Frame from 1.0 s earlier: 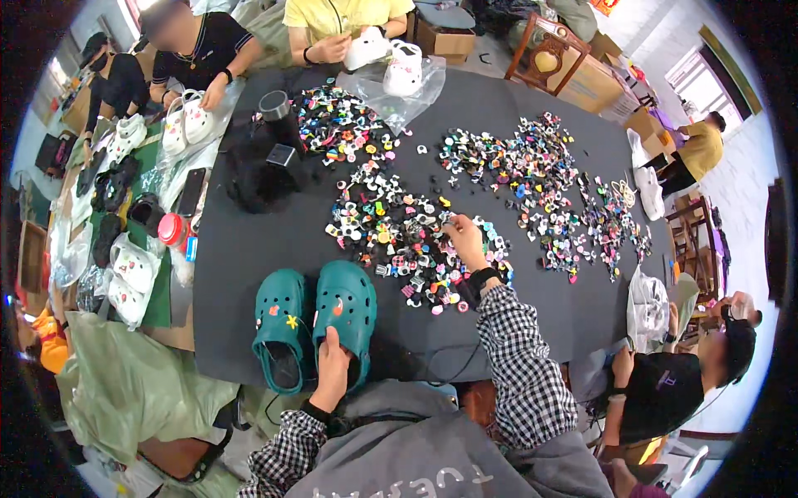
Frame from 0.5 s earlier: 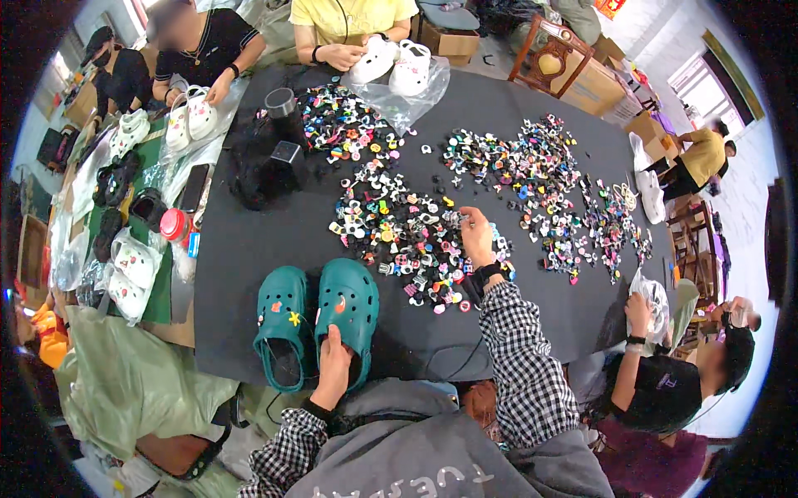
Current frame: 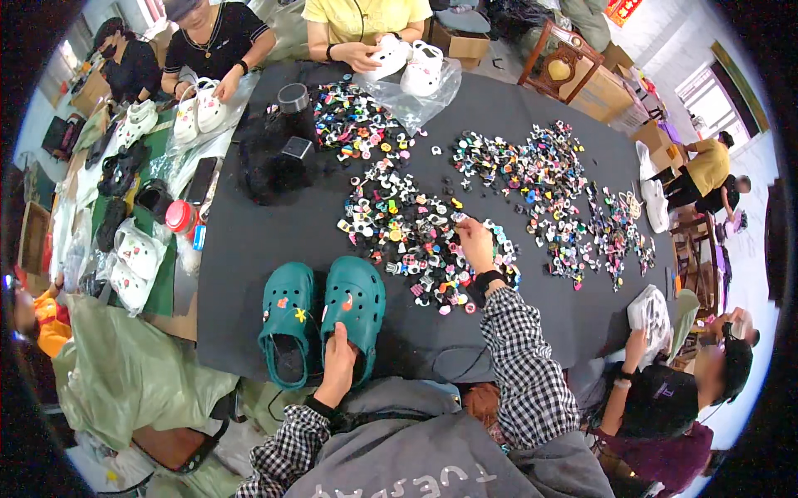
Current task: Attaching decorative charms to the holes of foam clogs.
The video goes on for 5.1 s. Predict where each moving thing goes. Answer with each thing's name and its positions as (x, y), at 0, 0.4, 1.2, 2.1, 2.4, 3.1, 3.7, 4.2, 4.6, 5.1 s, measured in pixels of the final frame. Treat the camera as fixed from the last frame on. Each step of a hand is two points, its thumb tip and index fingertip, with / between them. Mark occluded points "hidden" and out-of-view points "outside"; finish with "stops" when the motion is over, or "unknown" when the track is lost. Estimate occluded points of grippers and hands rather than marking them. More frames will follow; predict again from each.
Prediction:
small pale blue charm: hidden hidden hidden (491, 223) (493, 226) (488, 238) hidden hidden hidden hidden
left hand: (337, 325)/(351, 324) (337, 323)/(355, 327) (336, 322)/(354, 322) (331, 331)/(346, 342) (334, 327)/(350, 326) (335, 319)/(355, 319) stops
right hand: (460, 228)/(461, 225) (465, 238)/(465, 233) (469, 248)/(468, 242) (493, 223)/(493, 220) (496, 226)/(495, 222) (493, 240)/(491, 237) (516, 272)/(518, 269) (508, 266)/(509, 264) (499, 266)/(501, 260) (418, 272)/(419, 264)

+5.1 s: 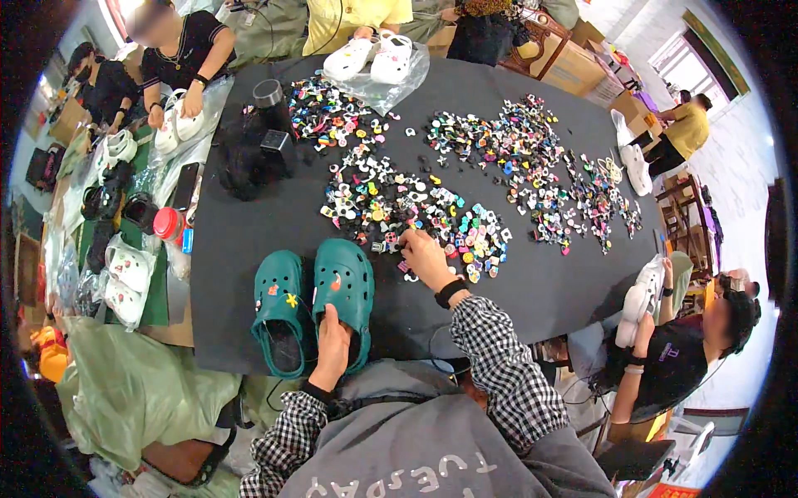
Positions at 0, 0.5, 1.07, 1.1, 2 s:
left hand: (328, 306)/(341, 303) (328, 307)/(343, 304) (328, 307)/(344, 301) (328, 307)/(344, 300) (338, 303)/(357, 304)
right hand: (405, 251)/(404, 243) (426, 249)/(426, 244) (440, 264)/(440, 258) (441, 262)/(442, 257) (438, 254)/(442, 247)

